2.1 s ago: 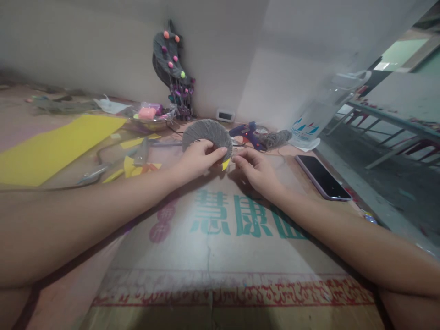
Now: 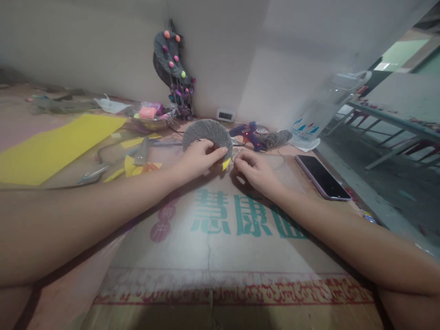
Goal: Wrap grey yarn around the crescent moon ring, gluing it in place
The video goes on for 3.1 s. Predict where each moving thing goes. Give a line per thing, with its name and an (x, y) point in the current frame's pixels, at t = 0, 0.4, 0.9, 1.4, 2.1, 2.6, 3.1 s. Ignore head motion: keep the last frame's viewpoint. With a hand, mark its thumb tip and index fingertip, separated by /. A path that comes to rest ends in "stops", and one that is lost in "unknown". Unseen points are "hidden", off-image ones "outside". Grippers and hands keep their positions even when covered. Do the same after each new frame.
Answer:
right hand: (236, 160)/(239, 169) (235, 169)/(241, 178) (240, 166)/(244, 176) (228, 168)/(240, 175) (227, 169)/(242, 174) (235, 168)/(248, 176) (236, 170)/(247, 185)

